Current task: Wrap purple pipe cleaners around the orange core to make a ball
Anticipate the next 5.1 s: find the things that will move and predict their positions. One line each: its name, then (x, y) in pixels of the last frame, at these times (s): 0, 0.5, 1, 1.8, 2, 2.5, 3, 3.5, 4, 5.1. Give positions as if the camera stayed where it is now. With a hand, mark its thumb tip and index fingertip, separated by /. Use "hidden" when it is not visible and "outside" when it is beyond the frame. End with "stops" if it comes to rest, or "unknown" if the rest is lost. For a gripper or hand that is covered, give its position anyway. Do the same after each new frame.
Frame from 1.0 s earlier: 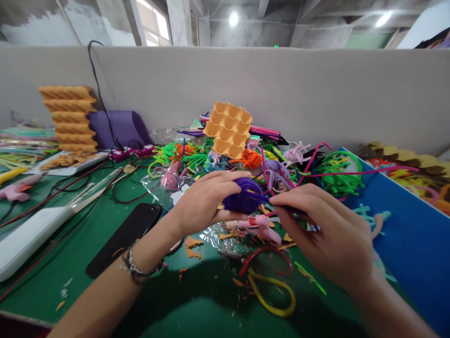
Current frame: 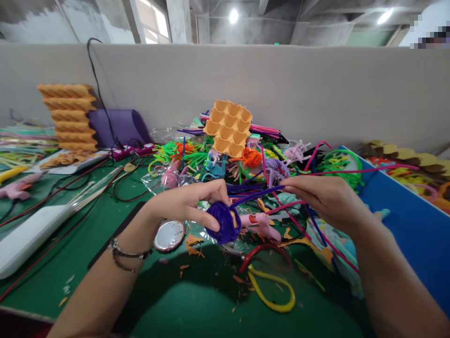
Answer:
purple pipe cleaner ball with orange core: (224, 223) (196, 227) (183, 287) (214, 204) (217, 207) (213, 207) (215, 212) (215, 213) (214, 213) (203, 202)
pink hot glue gun: (260, 223) (260, 223) (260, 223) (260, 223) (260, 223) (264, 203) (261, 194) stops
left hand: (228, 229)/(225, 208) (192, 226)/(199, 209) (158, 296)/(193, 252) (216, 207)/(203, 195) (218, 210)/(209, 202) (216, 214)/(206, 206) (219, 220)/(210, 211) (219, 223)/(209, 213) (220, 221)/(209, 212) (209, 207)/(195, 200)
right hand: (287, 189)/(276, 192) (298, 199)/(286, 203) (301, 195)/(312, 225) (320, 188)/(316, 192) (272, 226)/(272, 213) (263, 217)/(277, 227) (255, 208)/(265, 217) (257, 210)/(271, 220) (259, 208)/(271, 218) (256, 209)/(259, 209)

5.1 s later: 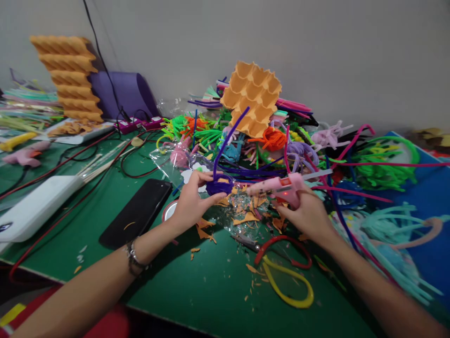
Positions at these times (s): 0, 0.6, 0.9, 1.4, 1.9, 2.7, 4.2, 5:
purple pipe cleaner ball with orange core: (219, 187) (225, 192) (226, 193) (224, 192) (223, 192) (227, 190) (257, 194) (318, 190)
pink hot glue gun: (285, 186) (267, 198) (266, 199) (267, 196) (266, 204) (273, 209) stops
left hand: (225, 193)/(209, 183) (228, 199)/(216, 190) (230, 202)/(215, 191) (230, 200)/(215, 190) (228, 198)/(213, 188) (234, 203)/(224, 190) (272, 214)/(238, 190) (344, 218)/(284, 159)
right hand: (277, 199)/(280, 199) (268, 208)/(267, 213) (266, 212)/(262, 211) (273, 210)/(267, 210) (270, 216)/(270, 220) (340, 177)/(328, 173) (291, 205)/(283, 207) (302, 212)/(366, 189)

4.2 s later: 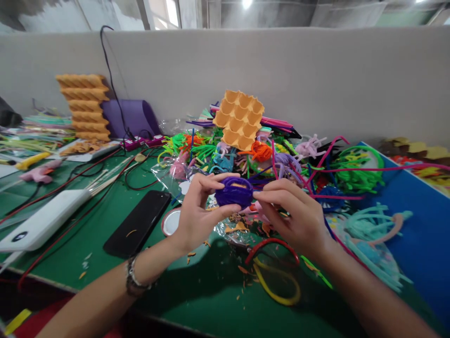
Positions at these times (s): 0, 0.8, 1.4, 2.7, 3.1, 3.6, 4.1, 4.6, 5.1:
purple pipe cleaner ball with orange core: (234, 193) (271, 186) (262, 192) (267, 198) (266, 197) (259, 208) (254, 202) stops
left hand: (244, 207)/(220, 191) (278, 201)/(251, 166) (262, 208)/(268, 180) (268, 223)/(270, 179) (267, 222)/(267, 182) (275, 232)/(291, 171) (267, 217)/(280, 185) (272, 226)/(258, 213) (272, 221)/(256, 212)
right hand: (262, 202)/(253, 201) (268, 205)/(292, 182) (278, 199)/(251, 199) (271, 235)/(271, 169) (259, 214)/(263, 172) (265, 214)/(255, 189) (291, 201)/(277, 205) (285, 188)/(279, 198) (281, 188)/(273, 198)

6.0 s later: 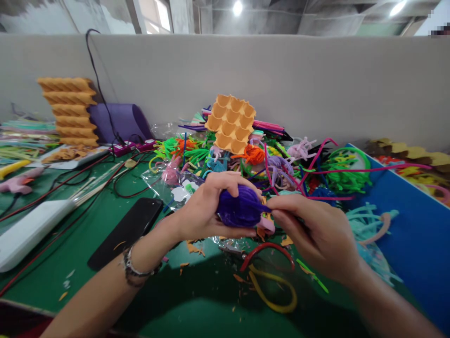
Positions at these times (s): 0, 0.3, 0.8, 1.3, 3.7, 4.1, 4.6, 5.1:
purple pipe cleaner ball with orange core: (240, 207) (239, 203) (240, 193) (234, 194) (208, 230) (212, 246) (207, 250) (215, 253)
left hand: (262, 241)/(245, 205) (259, 234)/(237, 199) (235, 170)/(251, 186) (226, 169)/(254, 186) (217, 236)/(219, 219) (221, 255)/(222, 238) (215, 265)/(219, 239) (174, 223)/(173, 204)
right hand: (273, 209)/(265, 216) (268, 207)/(258, 210) (266, 199)/(251, 185) (263, 203)/(249, 198) (386, 199)/(339, 215) (238, 191)/(238, 187) (231, 190)/(228, 185) (260, 167)/(256, 164)

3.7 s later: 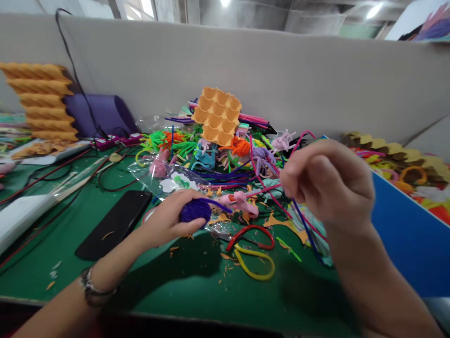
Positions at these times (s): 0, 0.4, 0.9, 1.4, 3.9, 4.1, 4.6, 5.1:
purple pipe cleaner ball with orange core: (195, 212) (200, 229) (196, 232) (204, 235) (204, 235) (203, 235) (205, 238) (211, 242)
long purple pipe cleaner: hidden hidden hidden (244, 141) (293, 246) (282, 232) (255, 217) (248, 221)
left hand: (203, 216)/(206, 203) (208, 236)/(210, 222) (203, 244)/(207, 223) (163, 209)/(161, 193) (202, 215)/(206, 196) (205, 209)/(215, 208) (221, 219)/(220, 234) (233, 222)/(228, 238)
right hand: (322, 162)/(294, 180) (225, 179)/(225, 176) (219, 180)/(217, 175) (245, 156)/(241, 154) (304, 254)/(283, 241) (290, 243)/(278, 234) (262, 222)/(264, 221) (247, 228)/(230, 217)

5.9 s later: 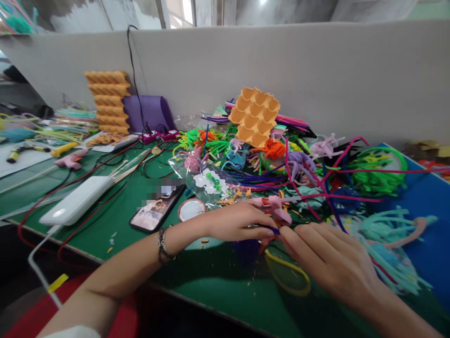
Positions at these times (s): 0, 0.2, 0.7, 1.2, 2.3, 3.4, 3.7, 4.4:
long purple pipe cleaner: (278, 233) (280, 233) (276, 234) (282, 243) (277, 239) (280, 239) (281, 233) (279, 241)
left hand: (275, 237)/(270, 248) (275, 239)/(269, 249) (273, 238)/(268, 258) (275, 245)/(264, 253) (272, 241)/(262, 250) (274, 243)/(268, 268) (275, 235)/(267, 244) (273, 244)/(263, 259)
right hand: (292, 239)/(280, 235) (294, 237)/(283, 235) (297, 246)/(276, 240) (281, 235)/(282, 254) (293, 242)/(281, 247) (307, 253)/(281, 239) (292, 233)/(281, 235) (302, 255)/(279, 242)

